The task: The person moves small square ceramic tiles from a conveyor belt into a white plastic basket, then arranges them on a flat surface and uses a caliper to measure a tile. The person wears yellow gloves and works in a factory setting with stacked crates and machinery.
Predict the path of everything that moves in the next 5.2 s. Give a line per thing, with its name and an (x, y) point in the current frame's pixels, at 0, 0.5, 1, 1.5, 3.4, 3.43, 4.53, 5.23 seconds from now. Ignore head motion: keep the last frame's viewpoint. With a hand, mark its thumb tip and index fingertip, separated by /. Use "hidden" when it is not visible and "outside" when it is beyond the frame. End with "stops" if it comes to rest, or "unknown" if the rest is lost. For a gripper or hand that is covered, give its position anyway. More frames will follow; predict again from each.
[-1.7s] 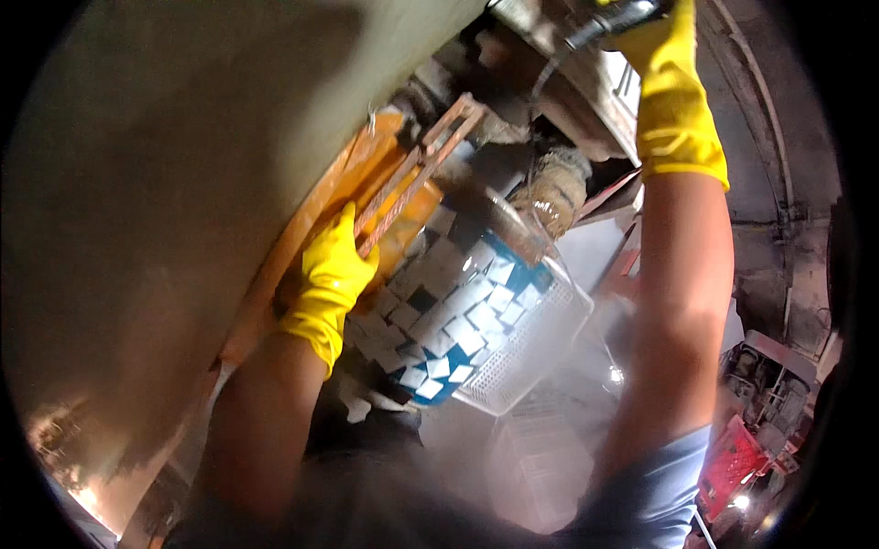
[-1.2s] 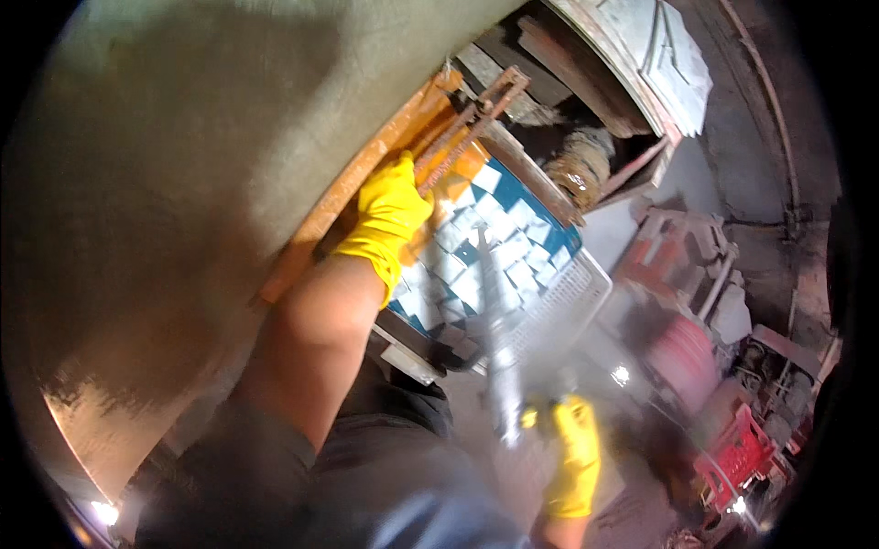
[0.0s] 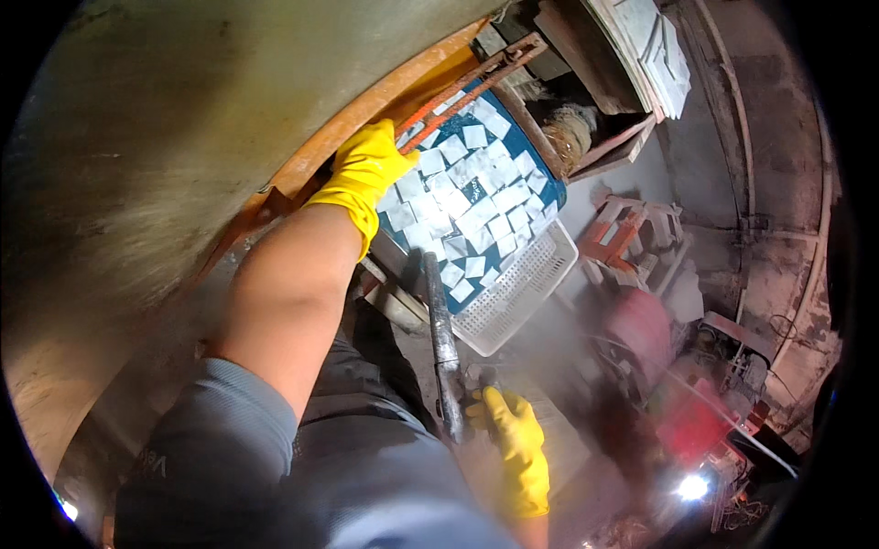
dark corded blower gun with long nozzle: (449, 373) (448, 373) (446, 375) (445, 374) (426, 409) (425, 408) (464, 361) (500, 310)
translucent orange plastic flap: (429, 91) (422, 90) (405, 107) (409, 100) (423, 45) (425, 43) (424, 39) (417, 36)
left hand: (416, 155)/(390, 132) (415, 153)/(388, 130) (419, 151)/(393, 127) (421, 151)/(396, 129) (411, 117)/(413, 75) (420, 110)/(415, 75) (420, 101)/(406, 88) (413, 105)/(398, 89)
right hand: (487, 391)/(478, 399) (489, 390)/(480, 400) (487, 392)/(476, 398) (489, 393)/(477, 398) (456, 408)/(442, 413) (454, 407)/(440, 413) (498, 356)/(477, 369) (522, 308)/(508, 328)

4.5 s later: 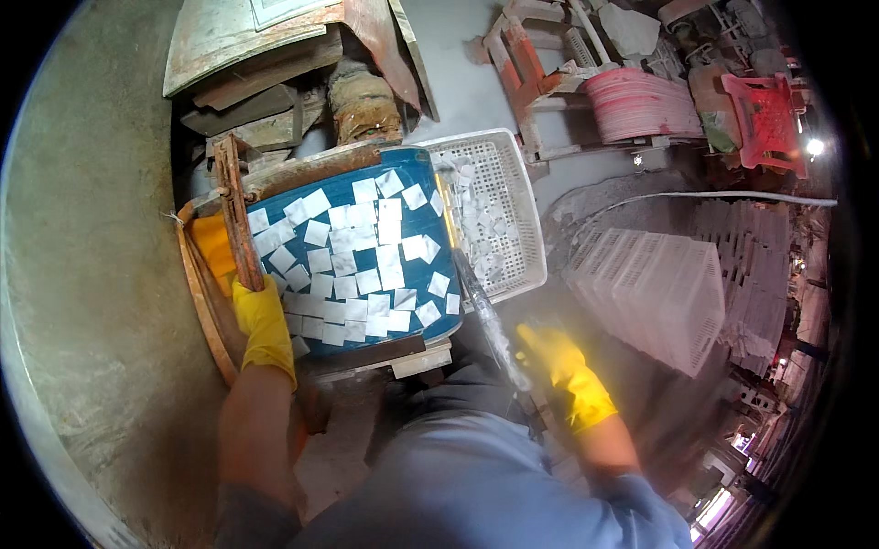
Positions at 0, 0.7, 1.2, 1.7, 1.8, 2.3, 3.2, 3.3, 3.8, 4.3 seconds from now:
dark corded blower gun with long nozzle: (505, 351) (490, 288) (413, 100) (143, 54) (148, 65) hidden hidden hidden hidden hidden
translucent orange plastic flap: (213, 247) (212, 250) (234, 248) (238, 251) (235, 255) (227, 259) (213, 255) (213, 253) (216, 258) (252, 283)
left hand: (266, 272)/(253, 273) (268, 279)/(253, 278) (276, 282)/(248, 282) (273, 284)/(246, 284) (273, 285)/(244, 285) (271, 280)/(247, 280) (258, 277)/(240, 283) (259, 277)/(244, 284) (258, 274)/(236, 274) (329, 344)/(299, 328)
right hand: (519, 331)/(522, 344) (496, 277)/(511, 291) (488, 105)/(512, 78) outside outside (454, 270)/(455, 262) (464, 305)/(472, 299) (449, 312)/(462, 307) stops

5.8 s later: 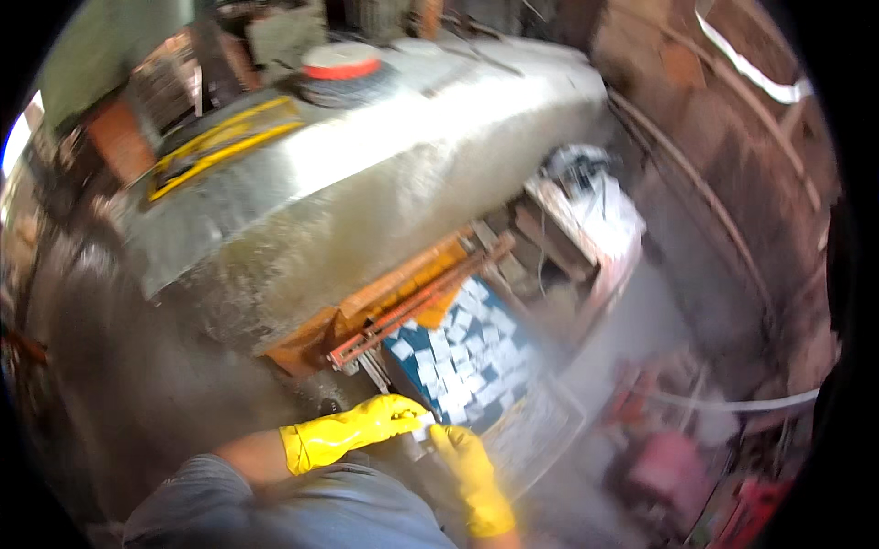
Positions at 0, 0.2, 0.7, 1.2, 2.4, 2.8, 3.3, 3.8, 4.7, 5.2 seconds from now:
steel caliper: (227, 144) (227, 144) (227, 144) (218, 151) (415, 419) (401, 425) stops
small white square tile: (423, 427) (391, 420) (309, 396) (237, 366) (383, 437) stops
left hand: (415, 425)/(423, 414) (392, 440)/(401, 396) (280, 389)/(291, 364) (261, 385)/(269, 362) (387, 460)/(398, 436) (385, 462)/(393, 440) (381, 457)/(390, 438) stops
right hand: (426, 434)/(426, 440) (396, 420)/(404, 431) (241, 220)/(225, 197) (210, 151)/(208, 140) (431, 444)/(436, 411) (420, 446)/(421, 415) (415, 445)/(417, 417) (416, 446)/(419, 421) stops

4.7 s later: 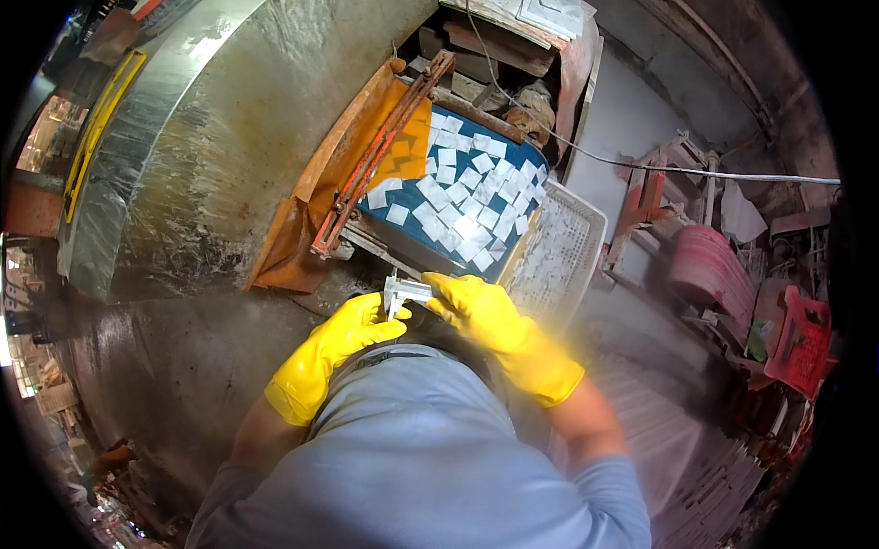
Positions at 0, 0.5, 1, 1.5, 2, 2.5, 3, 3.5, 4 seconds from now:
steel caliper: (412, 291) (411, 292) (410, 292) (413, 291) (412, 291) (508, 302) (529, 391) (511, 350) (435, 244)
small white square tile: (393, 306) (392, 307) (393, 307) (395, 305) (394, 305) (387, 258) hidden hidden hidden
small white square tile: (397, 214) (397, 214) (397, 214) (397, 214) (397, 214) (397, 214) (397, 214) (405, 227) (400, 261)
left hand: (404, 328)/(410, 304) (403, 329)/(409, 304) (404, 326)/(411, 308) (406, 320)/(413, 304) (403, 317)/(411, 303) (400, 269)/(386, 256) (400, 228)/(405, 202) (403, 224)/(400, 220) (386, 249)/(399, 254)
right hand: (433, 306)/(430, 279) (432, 307)/(430, 281) (432, 308)/(429, 282) (432, 307)/(432, 282) (430, 306)/(427, 279) (510, 322)/(512, 312) (523, 399)/(525, 395) (506, 359)/(512, 357) (447, 268)/(456, 240)

